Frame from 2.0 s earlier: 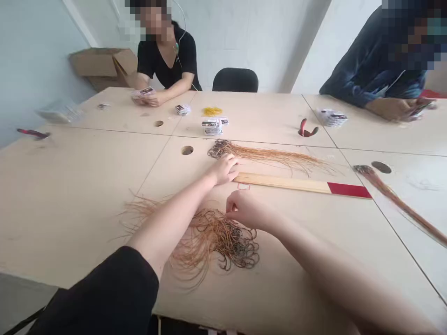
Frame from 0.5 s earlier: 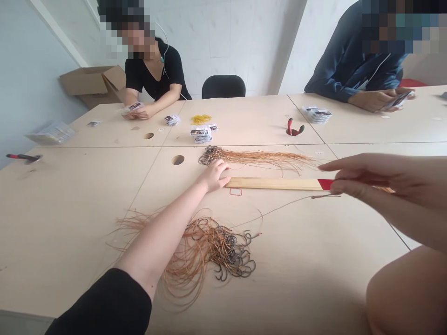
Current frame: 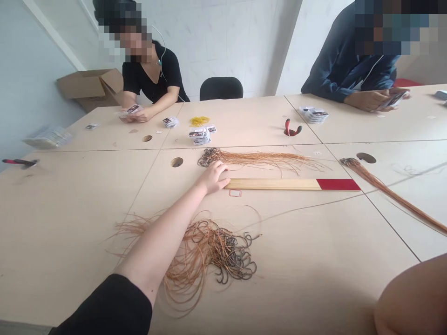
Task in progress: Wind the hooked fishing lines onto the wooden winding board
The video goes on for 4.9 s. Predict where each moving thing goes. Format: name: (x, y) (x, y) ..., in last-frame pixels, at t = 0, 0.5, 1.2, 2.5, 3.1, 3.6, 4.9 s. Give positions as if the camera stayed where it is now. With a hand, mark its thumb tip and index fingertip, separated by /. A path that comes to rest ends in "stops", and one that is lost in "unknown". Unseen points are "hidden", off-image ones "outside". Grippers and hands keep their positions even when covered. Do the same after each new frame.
orange fishing line with hook: hidden (269, 169) (237, 182) (234, 177) stops
left hand: (229, 180)/(230, 172) (228, 177)/(230, 172) (240, 181)/(239, 173) (225, 177)/(231, 169) stops

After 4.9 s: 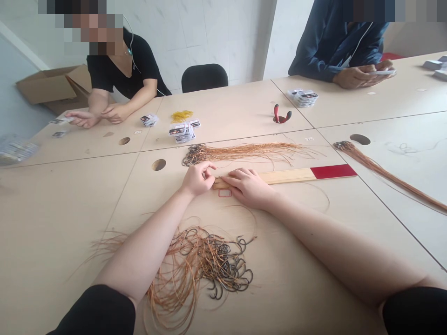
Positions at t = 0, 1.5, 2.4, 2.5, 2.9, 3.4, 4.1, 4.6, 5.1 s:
wooden winding board with red end: (285, 176) (280, 174) (281, 174) (280, 174) (281, 174) (282, 175) (287, 182) (292, 182) (287, 178)
left hand: (211, 178)/(216, 171) (214, 184)/(219, 185) (214, 183)/(217, 186) (214, 183)/(218, 186) (215, 182)/(219, 186) (215, 184)/(221, 186) stops

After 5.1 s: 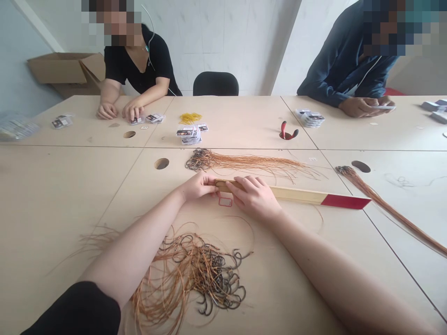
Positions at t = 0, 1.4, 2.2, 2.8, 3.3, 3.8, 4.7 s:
left hand: (220, 190)/(225, 191) (219, 191)/(228, 190) (216, 191)/(229, 186) (217, 191)/(229, 186) (222, 196)/(227, 197) (218, 194)/(222, 198) (215, 193)/(214, 197)
right hand: (236, 193)/(227, 183) (237, 189)/(232, 183) (236, 192)/(234, 195) (235, 192)/(234, 195) (235, 192)/(230, 191) (232, 194)/(228, 186) (228, 199)/(228, 188)

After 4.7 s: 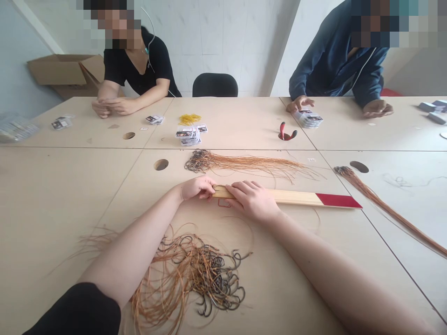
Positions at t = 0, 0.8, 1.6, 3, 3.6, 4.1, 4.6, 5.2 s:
left hand: (214, 194)/(213, 198) (216, 192)/(207, 201) (215, 192)/(217, 199) (219, 192)/(220, 197) (219, 193)/(221, 196) (219, 192)/(222, 195) (217, 192)/(226, 193) (218, 193)/(228, 193)
right hand: (227, 200)/(227, 189) (230, 197)/(229, 195) (229, 200)/(228, 189) (230, 198)/(229, 185) (231, 198)/(229, 185) (229, 198)/(229, 185) (227, 199)/(222, 179) (231, 198)/(221, 181)

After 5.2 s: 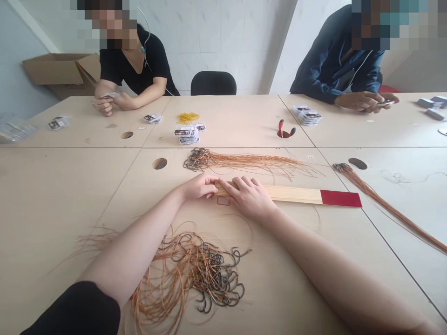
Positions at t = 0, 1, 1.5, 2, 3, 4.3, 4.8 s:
orange fishing line with hook: (221, 185) (221, 185) (221, 185) (221, 185) (221, 186) (262, 180) (221, 191)
left hand: (217, 191)/(227, 191) (217, 192)/(225, 193) (217, 192)/(224, 193) (218, 192)/(225, 194) (217, 193)/(222, 195) (208, 190)/(212, 191) (211, 187)/(216, 187)
right hand: (230, 196)/(220, 179) (228, 197)/(221, 180) (228, 197)/(222, 179) (227, 198)/(223, 179) (227, 198)/(222, 180) (280, 208)/(257, 161) (226, 205)/(218, 185)

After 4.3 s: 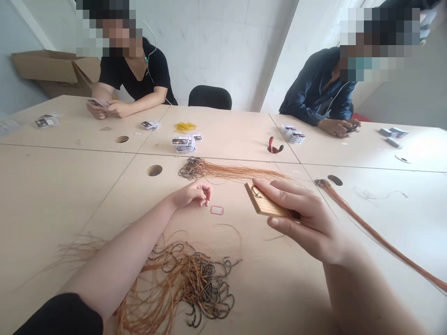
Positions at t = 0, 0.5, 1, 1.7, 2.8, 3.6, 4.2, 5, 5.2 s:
orange fishing line with hook: (258, 194) (216, 201) (217, 199) stops
left hand: (204, 200)/(208, 201) (207, 197)/(212, 197) (213, 205)/(223, 188) (214, 206)/(224, 196) stops
right hand: (273, 219)/(254, 177) (221, 215)/(214, 195) (219, 213)/(214, 194) (220, 218)/(215, 196) (225, 210)/(220, 209) stops

